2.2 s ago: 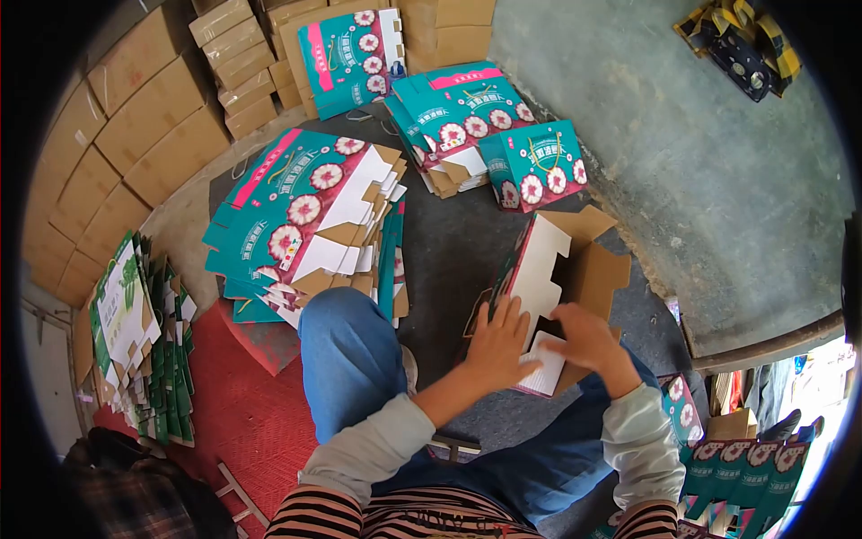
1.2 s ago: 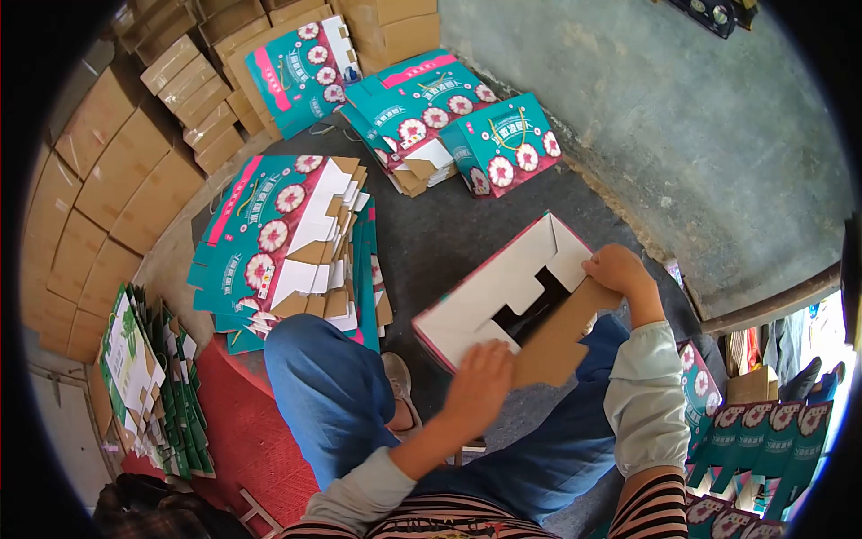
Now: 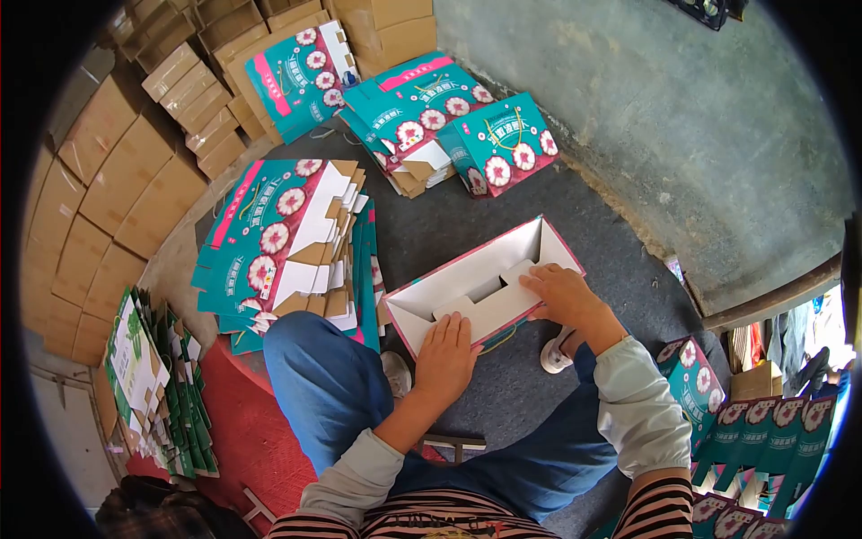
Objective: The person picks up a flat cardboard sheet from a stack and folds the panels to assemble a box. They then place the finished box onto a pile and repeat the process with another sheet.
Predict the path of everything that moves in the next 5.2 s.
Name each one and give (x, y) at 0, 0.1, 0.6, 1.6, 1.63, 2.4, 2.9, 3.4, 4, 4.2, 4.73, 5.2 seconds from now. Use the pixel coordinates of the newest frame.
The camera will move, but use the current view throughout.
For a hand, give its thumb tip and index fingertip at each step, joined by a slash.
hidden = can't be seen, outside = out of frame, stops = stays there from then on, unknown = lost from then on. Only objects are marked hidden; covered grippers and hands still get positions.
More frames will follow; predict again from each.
teal and pink cardboard gift box: (482, 290) (482, 290) (484, 296) (488, 332) (486, 329) (471, 321) (485, 328) (483, 330) (481, 337) (480, 338) (481, 338) (487, 332)
left hand: (477, 350)/(465, 320) (478, 350)/(465, 320) (374, 297)/(385, 309) (377, 336)/(394, 331) (376, 335)/(395, 333) (394, 312)/(383, 296) (450, 350)/(429, 334) (413, 354)/(407, 352) (425, 351)/(401, 320) (433, 356)/(392, 318) (432, 355)/(395, 318) (421, 331)/(402, 323)
right hand: (535, 314)/(524, 280) (535, 316)/(525, 283) (574, 230)/(572, 238) (577, 284)/(562, 278) (572, 286)/(558, 280) (522, 281)/(529, 277) (528, 265)/(537, 270) (535, 301)/(560, 264) (530, 321)/(517, 278) (531, 324)/(518, 281) (540, 323)/(550, 315) (550, 323)/(566, 291)

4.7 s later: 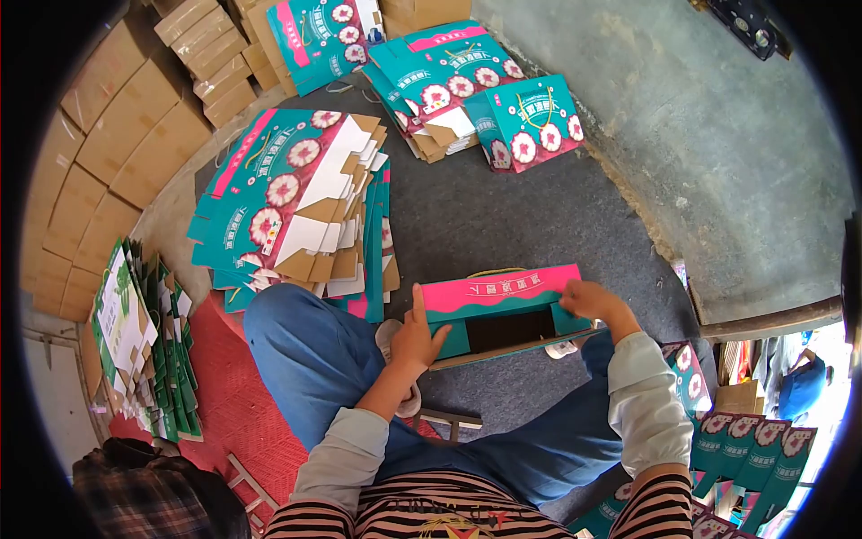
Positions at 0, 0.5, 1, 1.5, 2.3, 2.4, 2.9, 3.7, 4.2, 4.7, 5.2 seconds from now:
teal and pink cardboard gift box: (501, 317) (510, 310) (711, 264) (689, 395) (688, 389) (685, 388) (691, 391) (714, 404) stops
teal and pink cardboard gift box: (282, 198) (282, 198) (282, 198) (282, 198) (282, 198) (282, 198) (285, 201) (280, 153) (464, 254) (526, 298) (522, 288)
left hand: (447, 329)/(411, 286) (438, 303)/(415, 292) (705, 280)/(700, 234) (665, 408)/(681, 384) (497, 241)/(506, 211) (342, 247)/(333, 223) (324, 247)/(294, 230) (254, 159)/(254, 144) (404, 134)/(416, 133) (501, 256)/(466, 219) (508, 244)/(500, 204)
right hand: (559, 307)/(568, 301) (567, 309)/(584, 278) (738, 340)/(754, 333) (676, 460)/(691, 464) (683, 391)/(704, 383) (683, 394)/(704, 382) (551, 301)/(549, 262) (521, 261)/(520, 231) (531, 311)/(531, 285) (561, 296)/(558, 293) (576, 230)/(578, 204)

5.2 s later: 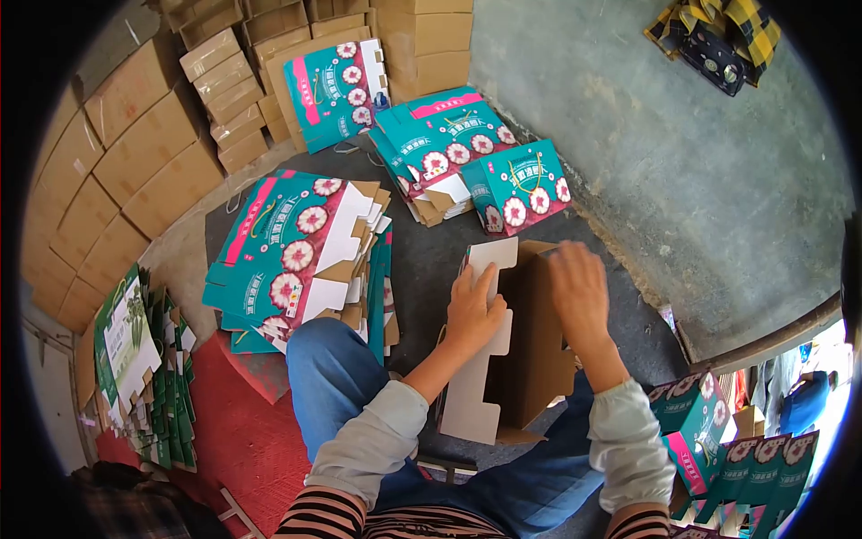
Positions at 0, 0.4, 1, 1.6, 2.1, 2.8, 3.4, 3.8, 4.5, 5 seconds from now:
teal and pink cardboard gift box: (512, 340) (511, 334) (509, 330) (506, 325) (517, 319) (522, 334) (527, 360) (531, 359) (531, 370) (527, 374)
left hand: (497, 299)/(491, 265) (505, 300)/(500, 268) (526, 329)/(504, 284) (519, 330)/(509, 294) (500, 393)/(497, 362) (497, 411)/(503, 382) (506, 406)/(495, 374) (519, 422)/(512, 382) (500, 404)/(490, 376) (437, 357)/(440, 374)
right hand: (557, 285)/(558, 262) (552, 262)/(550, 248) (530, 309)/(534, 301) (512, 438)/(499, 422) (517, 371)/(522, 341) (594, 282)/(599, 285) (602, 337)/(596, 338) (581, 387)/(570, 349) (578, 392)/(568, 358) (596, 325)/(607, 315)

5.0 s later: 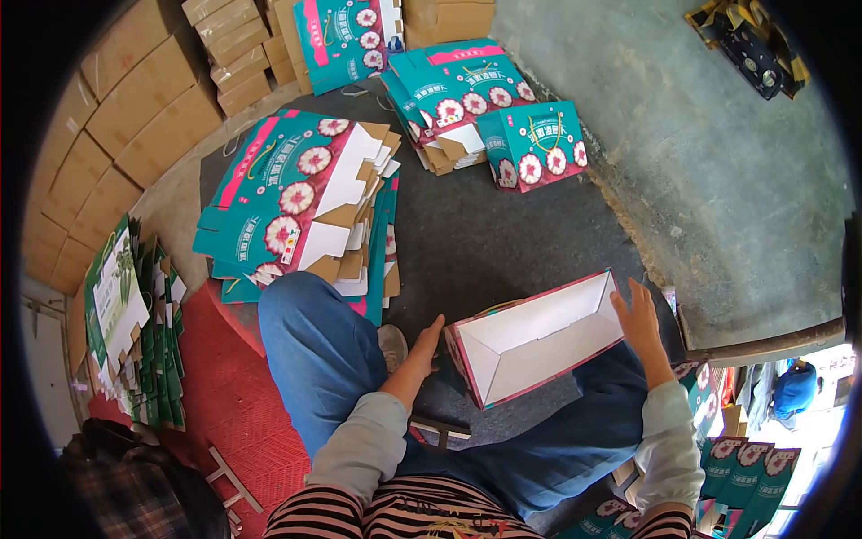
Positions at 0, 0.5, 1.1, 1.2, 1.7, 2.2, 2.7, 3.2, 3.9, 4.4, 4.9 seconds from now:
teal and pink cardboard gift box: (535, 340) (537, 283) (512, 295) (522, 293) (521, 307) (518, 311) (520, 303) (515, 306) (530, 305) stops
left hand: (442, 313)/(442, 332) (451, 302)/(450, 280) (441, 331)/(424, 315) (451, 329)/(426, 303) (461, 299)/(440, 280) (460, 314)/(441, 287) (459, 318)/(450, 287) (474, 322)/(469, 304) (476, 321)/(467, 318) (444, 328)/(445, 308) (468, 312)/(465, 291)
right hand: (613, 298)/(623, 289) (655, 277)/(625, 284) (606, 282)/(593, 289) (614, 277)/(602, 281) (568, 289)/(572, 274) (560, 290)/(560, 276) (546, 255)/(558, 259) (554, 284)/(564, 273) (605, 247)/(589, 281) (593, 272)/(594, 278) (581, 275)/(590, 253)

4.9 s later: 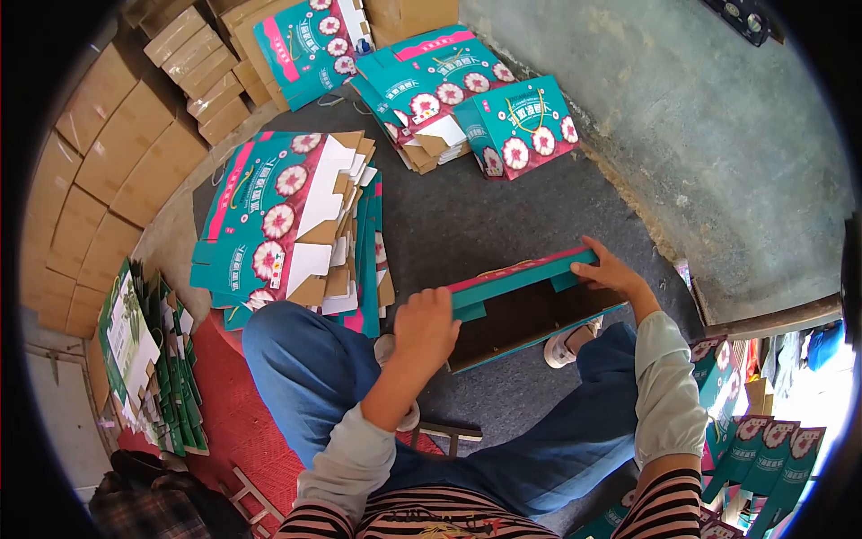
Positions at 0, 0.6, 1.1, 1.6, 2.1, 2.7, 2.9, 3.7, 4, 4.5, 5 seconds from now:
teal and pink cardboard gift box: (519, 310) (524, 314) (520, 309) (518, 311) (516, 308) (514, 308) (516, 307) (689, 258) (763, 379) (733, 388) (730, 384)
left hand: (449, 322)/(443, 301) (464, 345)/(452, 326) (486, 337)/(481, 315) (478, 346)/(484, 321) (478, 347)/(483, 321) (455, 350)/(466, 330) (448, 345)/(456, 326) (622, 310)/(611, 277) (710, 389)/(723, 354) (694, 419)/(718, 397) (360, 222)/(348, 196)
right hand: (573, 267)/(585, 239) (572, 299)/(590, 255) (558, 300)/(547, 250) (557, 299)/(547, 250) (590, 275)/(606, 268) (580, 319)/(583, 294) (577, 314)/(580, 283) (740, 309)/(742, 304) (765, 467)/(763, 463) (746, 440)/(760, 436) (739, 394)/(754, 384)

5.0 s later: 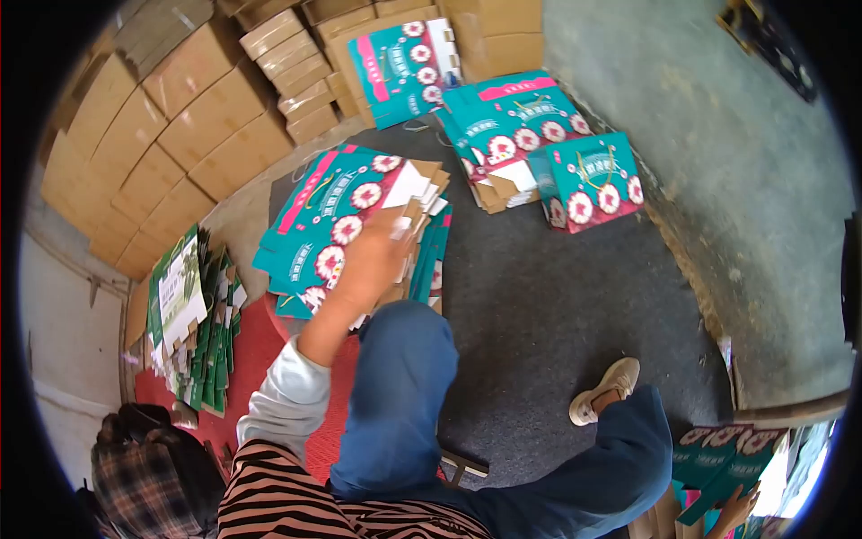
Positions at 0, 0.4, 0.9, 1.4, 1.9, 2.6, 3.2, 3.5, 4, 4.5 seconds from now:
teal and pink cardboard gift box: (741, 472) (730, 521) stops
teal and pink cardboard gift box: (342, 232) (344, 234) (345, 231) (447, 191) (530, 333) (556, 314) (561, 331) (564, 331) (554, 341) (563, 336)
left hand: (414, 248)/(408, 223) (386, 292)/(353, 266) (349, 265)/(347, 247) (300, 145)/(314, 133) (544, 226)/(550, 231) (523, 293)/(504, 255) (497, 356)/(531, 305) (509, 360)/(547, 308) (518, 364)/(552, 317) (527, 366)/(533, 336)
right hand: (747, 484)/(765, 476) (570, 385)/(566, 343) (540, 383)/(545, 358) (591, 313)/(618, 277) (576, 404)/(581, 387) (592, 327)/(586, 325) (607, 314)/(598, 320) (622, 310)/(619, 309) (492, 459)/(499, 453) (522, 407)/(543, 393)

